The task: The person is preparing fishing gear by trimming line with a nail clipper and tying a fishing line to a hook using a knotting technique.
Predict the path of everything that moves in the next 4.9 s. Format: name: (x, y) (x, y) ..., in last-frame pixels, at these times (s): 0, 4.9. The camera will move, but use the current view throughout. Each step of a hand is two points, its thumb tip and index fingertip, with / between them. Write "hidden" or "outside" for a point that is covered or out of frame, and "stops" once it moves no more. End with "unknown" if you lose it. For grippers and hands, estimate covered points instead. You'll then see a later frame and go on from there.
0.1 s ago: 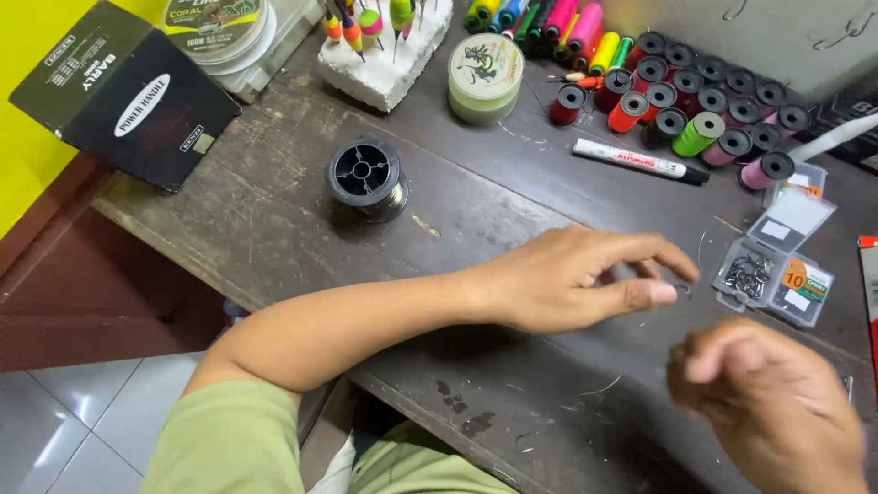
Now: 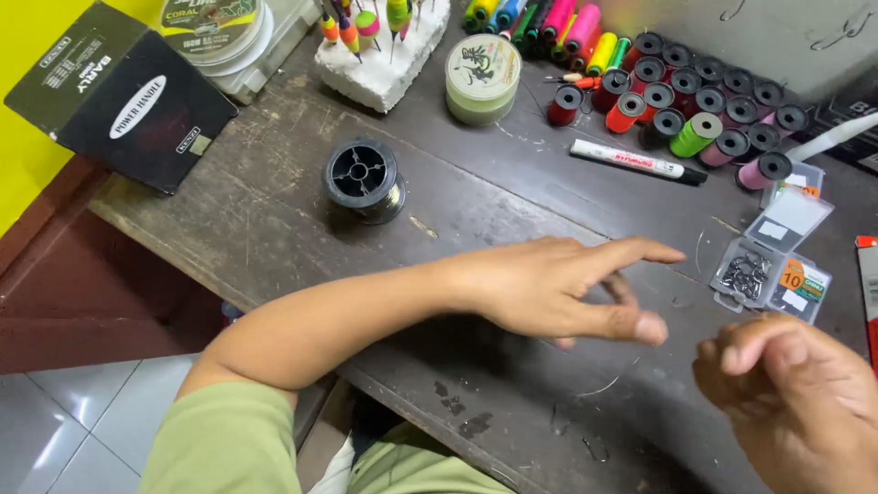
left hand: (655, 329)/(684, 259) (327, 142)/(331, 130)

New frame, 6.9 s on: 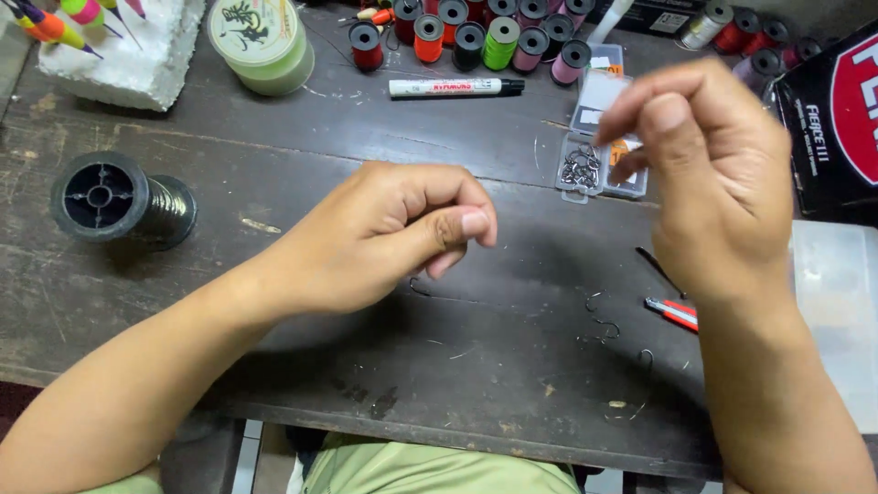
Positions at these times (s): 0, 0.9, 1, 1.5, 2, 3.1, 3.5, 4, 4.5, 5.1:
thin clear fishing line: (540, 207) (531, 229) (528, 230) (513, 232) (504, 274) (503, 239) (511, 235) (470, 232) (502, 252) (548, 254)
left hand: (483, 217)/(486, 250) (515, 213)/(520, 224) (506, 194)/(508, 192) (445, 156)/(451, 186) (497, 277)/(495, 281) (465, 244)/(456, 265) (453, 242)/(452, 256) (361, 237)/(374, 235) (171, 234)/(269, 170) (537, 258)/(597, 214)
right hand: (656, 96)/(613, 122) (457, 299)/(467, 273) (451, 302)/(445, 320) (589, 264)/(573, 281) (523, 285)/(520, 258) (551, 241)/(545, 213) (568, 232)/(570, 246) (563, 223)/(565, 229) (553, 233)/(567, 234) (556, 246)/(583, 248)

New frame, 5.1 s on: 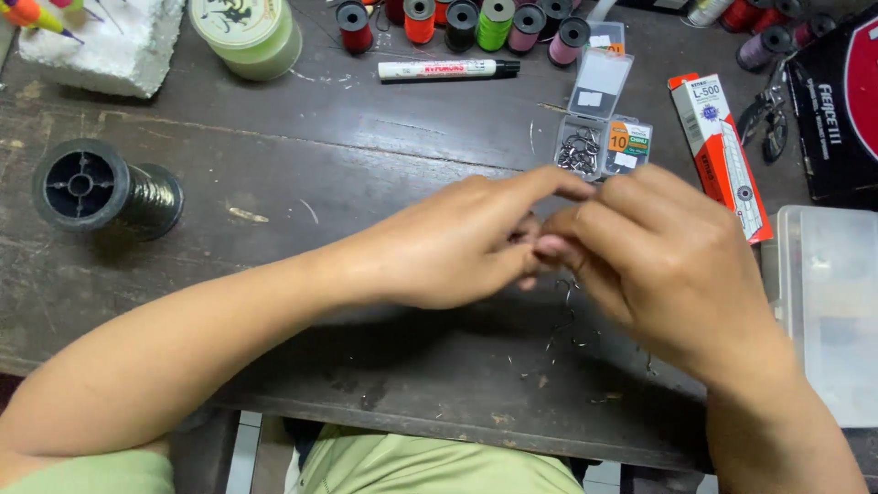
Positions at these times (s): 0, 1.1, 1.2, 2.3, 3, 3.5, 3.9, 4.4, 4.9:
thin clear fishing line: (540, 244) (535, 206) (533, 206) (538, 188) (512, 204) (490, 231) (537, 194) (545, 184) (532, 185)
small black fishing hook: (564, 321) (564, 321) (564, 321) (551, 313) (541, 305) (541, 305) (541, 305) (541, 305) (529, 295)
left hand: (528, 248)/(592, 201) (486, 238)/(482, 248) (485, 236)/(479, 249) (472, 210)/(466, 228) (474, 210)/(470, 228) (483, 232)/(483, 247) (481, 224)/(481, 236) (478, 217)/(481, 222) (471, 196)/(468, 211)
right hand: (549, 235)/(578, 238) (586, 164)/(593, 171) (588, 163)/(593, 171) (632, 136)/(637, 144) (549, 190)/(554, 196) (507, 222)/(505, 216) (609, 134)/(615, 141) (658, 116)/(657, 121) (600, 170)/(599, 178)

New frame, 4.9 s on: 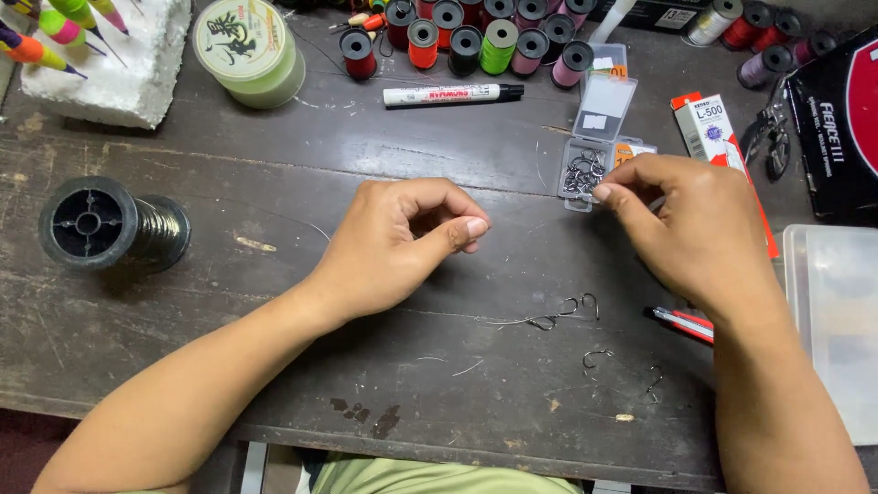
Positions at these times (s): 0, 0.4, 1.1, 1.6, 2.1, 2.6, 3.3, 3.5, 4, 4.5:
thin clear fishing line: (540, 209) (494, 246) (518, 237) (505, 262) (505, 247) (531, 226) (510, 260) (507, 264) (503, 259) (550, 244)
small black fishing hook: (542, 322) (537, 320) (526, 314) stops
left hand: (482, 224)/(479, 238) (481, 245)/(489, 253) (489, 246)/(505, 252) (504, 266)/(495, 221) (498, 242)/(493, 244) (492, 243)/(482, 248) (500, 252)/(491, 254) (498, 259)/(492, 260) (482, 238)/(469, 271) (493, 255)/(490, 258)
right hand: (607, 190)/(605, 197) (525, 261)/(510, 228) (538, 224)/(536, 226) (510, 252)/(507, 253) (512, 252)/(513, 246) (649, 198)/(649, 207) (513, 275)/(536, 242) (511, 272)/(537, 230) (507, 267)/(506, 252) (625, 206)/(637, 212)

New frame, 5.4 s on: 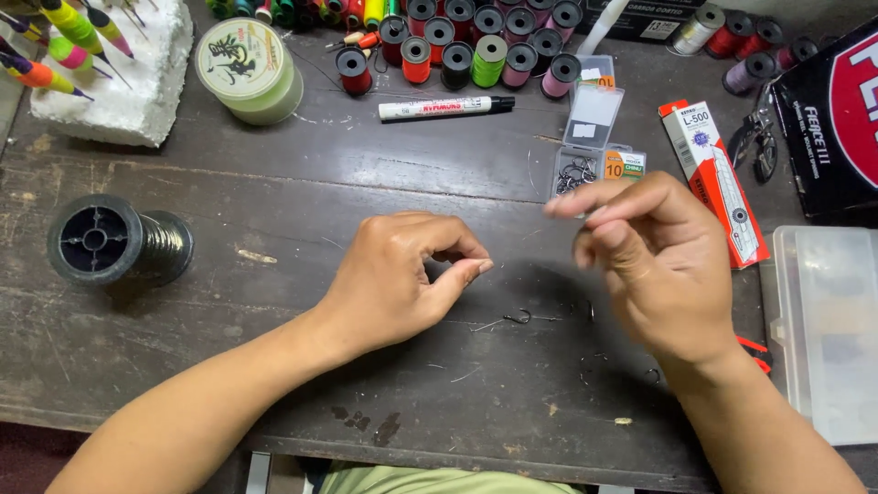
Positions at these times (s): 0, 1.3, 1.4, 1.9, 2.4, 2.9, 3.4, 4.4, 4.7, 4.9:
thin clear fishing line: (528, 243) (521, 243) (510, 257) (492, 267) (491, 270) (505, 259) (529, 240) (527, 243) (495, 266) (497, 266)
right hand: (605, 223)/(603, 229) (595, 221)/(597, 225) (547, 258)/(548, 261) (500, 269)/(519, 252) (494, 273)/(476, 252) (530, 242)/(537, 239) (645, 180)/(640, 184) (612, 209)/(609, 212) (512, 280)/(505, 278) (505, 278)/(506, 257)

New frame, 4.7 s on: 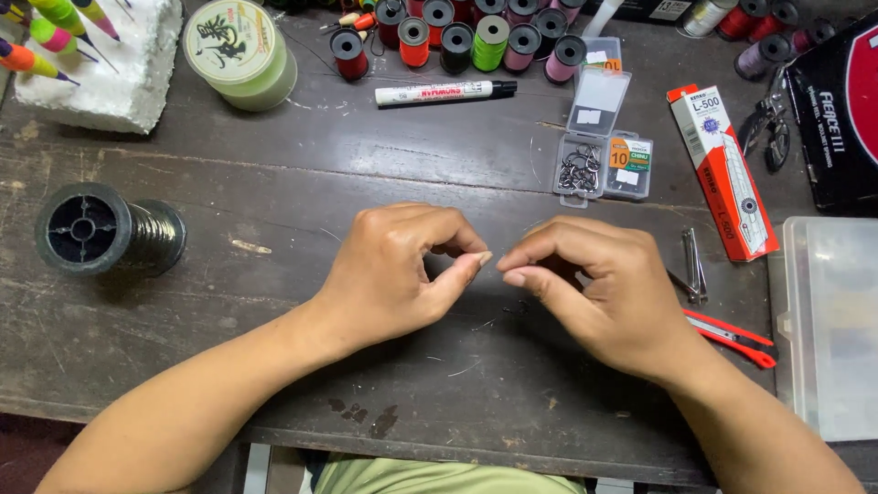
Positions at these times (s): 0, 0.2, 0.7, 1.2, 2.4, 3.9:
thin clear fishing line: (495, 258) (497, 257) (499, 261) (493, 264) (531, 222) (517, 233)
left hand: (480, 253)/(473, 257) (481, 255)/(476, 256) (483, 262)/(474, 266) (481, 256)/(474, 269) (478, 251)/(466, 255) (469, 238)/(478, 239)
right hand: (512, 272)/(506, 270) (505, 270)/(506, 248) (504, 264)/(509, 236) (499, 266)/(496, 256) (648, 175)/(649, 170) (550, 220)/(552, 218)

